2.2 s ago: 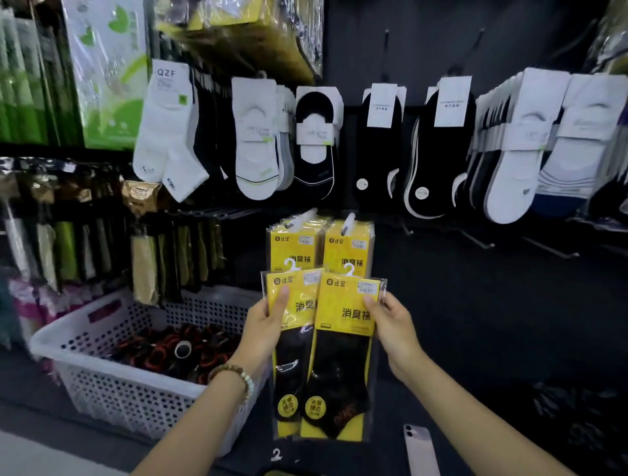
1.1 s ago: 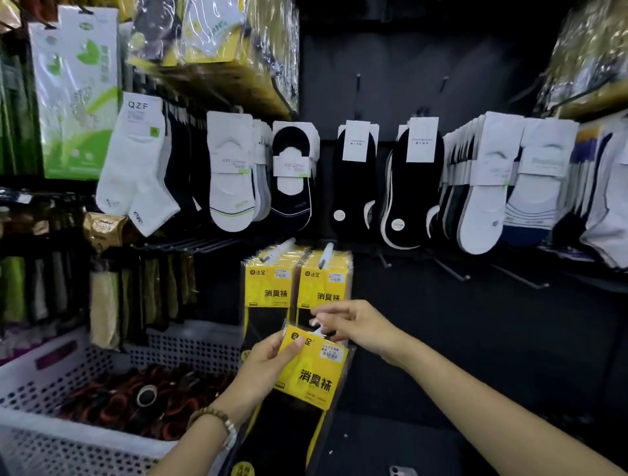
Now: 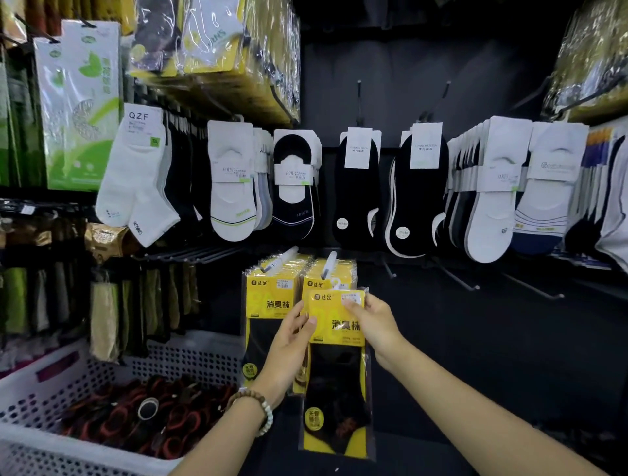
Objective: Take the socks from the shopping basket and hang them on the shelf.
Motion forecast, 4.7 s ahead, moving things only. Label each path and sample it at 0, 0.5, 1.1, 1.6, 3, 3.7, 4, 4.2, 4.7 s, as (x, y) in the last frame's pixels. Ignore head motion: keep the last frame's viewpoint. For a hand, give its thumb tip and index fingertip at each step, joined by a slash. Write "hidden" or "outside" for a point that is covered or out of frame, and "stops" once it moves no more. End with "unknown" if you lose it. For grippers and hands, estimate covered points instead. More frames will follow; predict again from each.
yellow packs of black socks: (336, 373) (319, 333) (323, 310) stops
yellow pack of black socks with red logo: hidden hidden hidden outside outside outside outside outside (312, 462)
yellow pack of gray socks: hidden hidden hidden outside outside outside (372, 451) (342, 440) (267, 413)
left hand: (317, 316)/(306, 297) (314, 308)/(299, 287) outside outside outside outside (316, 469)/(316, 449) (341, 440)/(338, 411) (291, 372)/(286, 353)
right hand: (345, 298)/(339, 297) (336, 298)/(339, 313) outside outside outside outside outside/(439, 453) (394, 413)/(406, 372) (325, 365)/(328, 356)

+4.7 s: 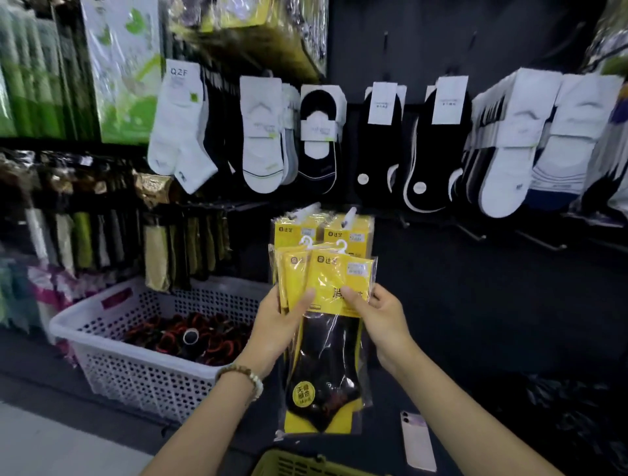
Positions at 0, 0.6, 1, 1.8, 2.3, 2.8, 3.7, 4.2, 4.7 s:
yellow pack of black socks with red logo: (330, 339) (288, 278) (281, 267) (290, 224) stops
yellow pack of gray socks: (293, 327) (221, 296) (222, 294) (336, 314) (348, 293) (334, 312) (318, 341) (343, 310) (340, 282)
yellow pack of black socks with yellow logo: hidden hidden hidden (289, 310) (278, 308) (287, 308) (299, 271) (303, 308) (288, 303)
left hand: (314, 290)/(310, 279) (204, 252)/(210, 258) (200, 251)/(206, 272) (279, 257)/(285, 263) (271, 258)/(276, 257) (279, 259)/(286, 256) (314, 275)/(310, 266) (297, 252)/(305, 258) (281, 250)/(290, 256)
right hand: (342, 289)/(345, 283) (308, 237)/(320, 235) (304, 252)/(311, 253) (359, 258)/(354, 257) (361, 241)/(358, 241) (348, 255)/(344, 253) (347, 259)/(346, 260) (366, 251)/(365, 249) (351, 241)/(356, 244)

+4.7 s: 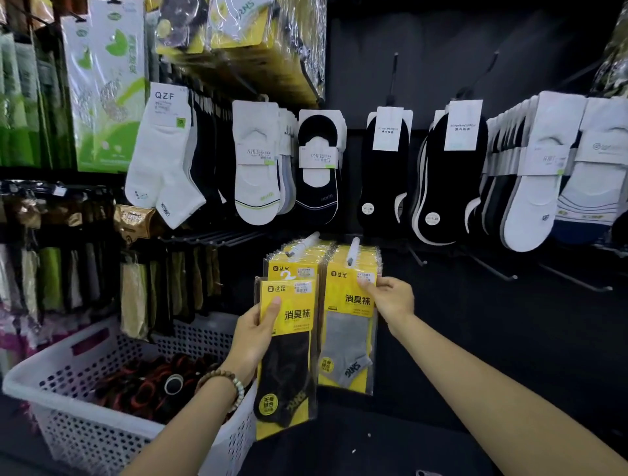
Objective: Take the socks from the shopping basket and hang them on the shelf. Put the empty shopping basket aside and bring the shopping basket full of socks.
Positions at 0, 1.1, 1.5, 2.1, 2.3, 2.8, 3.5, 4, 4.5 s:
yellow pack of gray socks: (348, 331) (362, 286) (362, 286) hidden hidden hidden hidden hidden hidden
yellow pack of black socks with yellow logo: (286, 355) (331, 416) (360, 368) (347, 327) stops
left hand: (279, 296)/(289, 302) (347, 334)/(355, 323) (346, 303)/(336, 286) (336, 334)/(319, 315) (356, 438)/(340, 408) outside outside outside outside
right hand: (359, 280)/(364, 283) (366, 309)/(362, 306) (379, 296)/(379, 293) (382, 318)/(389, 312) (437, 461)/(442, 447) outside outside outside outside

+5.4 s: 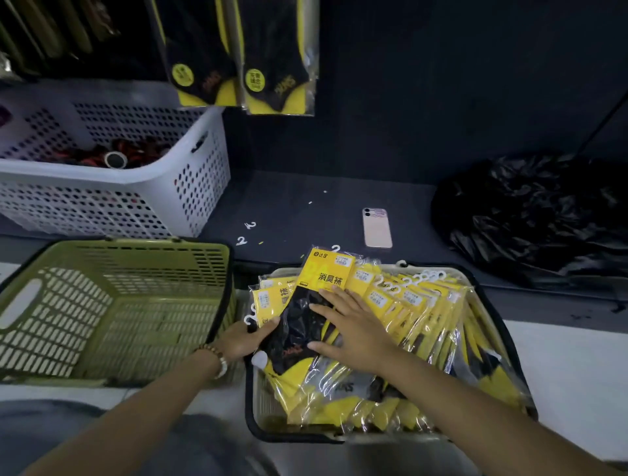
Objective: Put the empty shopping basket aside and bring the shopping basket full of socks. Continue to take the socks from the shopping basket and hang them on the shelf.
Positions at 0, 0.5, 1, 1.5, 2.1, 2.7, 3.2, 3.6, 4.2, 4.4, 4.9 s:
beige shopping basket of socks: (388, 353) (363, 354) stops
yellow pack of black socks with red logo: (306, 319) (297, 319) (319, 326) (356, 226) (329, 179) outside outside outside stops
yellow pack of plain black socks: hidden hidden hidden (308, 198) (296, 154) outside outside (261, 7) (347, 32) (322, 45) (297, 57)
yellow pack of gray socks: hidden hidden hidden hidden hidden hidden hidden hidden (274, 59) (257, 3) outside
left hand: (279, 316)/(269, 347) (301, 304)/(290, 279) (328, 319)/(307, 298) (351, 237)/(338, 217) (329, 198)/(321, 183) outside outside outside outside outside outside
right hand: (308, 340)/(308, 298) (368, 292)/(386, 282) (346, 303)/(363, 286) (361, 208)/(367, 190) (359, 163)/(361, 154) outside outside outside outside outside outside

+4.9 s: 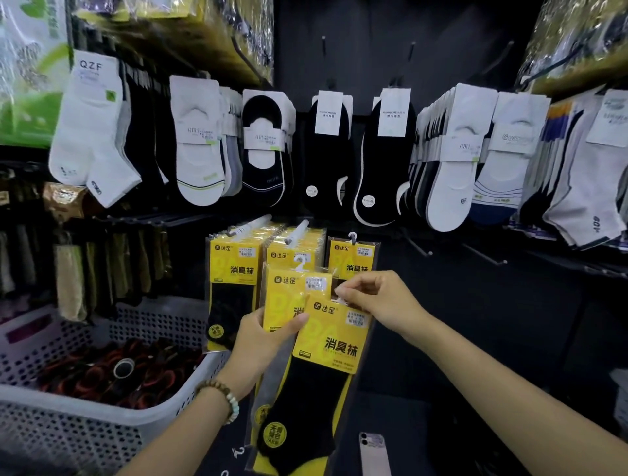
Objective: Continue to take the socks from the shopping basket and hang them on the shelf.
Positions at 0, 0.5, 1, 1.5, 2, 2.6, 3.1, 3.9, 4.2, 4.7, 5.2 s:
yellow pack of plain black socks: (312, 391) (322, 375) (361, 324) (350, 289) (353, 251) hidden hidden hidden hidden hidden hidden
yellow pack of gray socks: (285, 309) (287, 302) (278, 320) (279, 328) (341, 346) (351, 309) (345, 286) stops
left hand: (306, 317)/(301, 309) (308, 299)/(303, 294) (275, 268)/(277, 285) (277, 273)/(282, 277) (342, 294)/(339, 288) (341, 283)/(323, 272) (345, 431)/(341, 409) outside outside outside outside/(350, 467)
right hand: (336, 289)/(335, 293) (346, 289)/(342, 284) (376, 268)/(374, 262) (374, 274)/(381, 276) (361, 287)/(355, 281) (363, 264)/(364, 273) (387, 409)/(392, 399) outside outside outside (385, 473)/(376, 450)

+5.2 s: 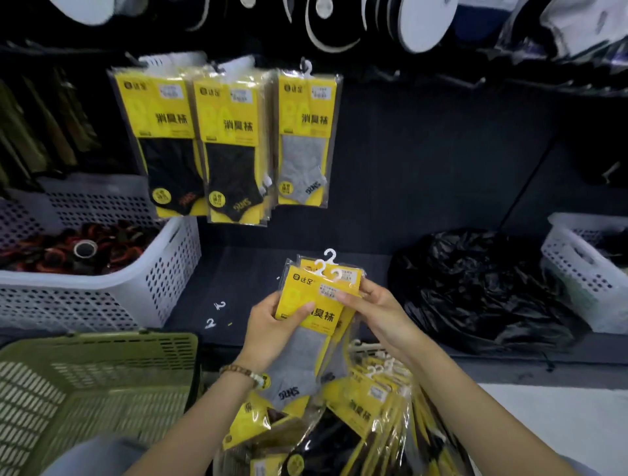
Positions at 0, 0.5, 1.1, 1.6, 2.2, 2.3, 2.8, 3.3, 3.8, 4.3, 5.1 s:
yellow pack of gray socks: (341, 324) (296, 213) (268, 106) (251, 62) (251, 62) (251, 62) hidden hidden hidden hidden hidden
yellow pack of gray socks: hidden (283, 208) (279, 178) (275, 153) (323, 172) (324, 162) (306, 147) (303, 81) hidden hidden hidden
yellow pack of gray socks: (299, 339) (243, 239) (203, 172) (238, 187) (218, 180) (215, 176) (220, 177) (289, 194) (316, 162) (303, 145) (303, 145)
left hand: (313, 306)/(308, 296) (240, 188)/(237, 185) (184, 114)/(178, 115) (224, 125)/(216, 123) (188, 110)/(184, 111) (186, 107)/(181, 109) (197, 109)/(192, 107) (285, 130)/(284, 125) (281, 124)/(279, 118) (285, 158)/(275, 148) (337, 400)/(331, 386)
right hand: (336, 294)/(331, 281) (340, 187)/(332, 183) (314, 91)/(312, 92) (307, 120)/(303, 126) (343, 105)/(339, 105) (337, 94)/(334, 94) (328, 120)/(333, 129) (301, 127)/(294, 125) (329, 101)/(321, 104) (337, 153)/(338, 156) (386, 381)/(404, 395)

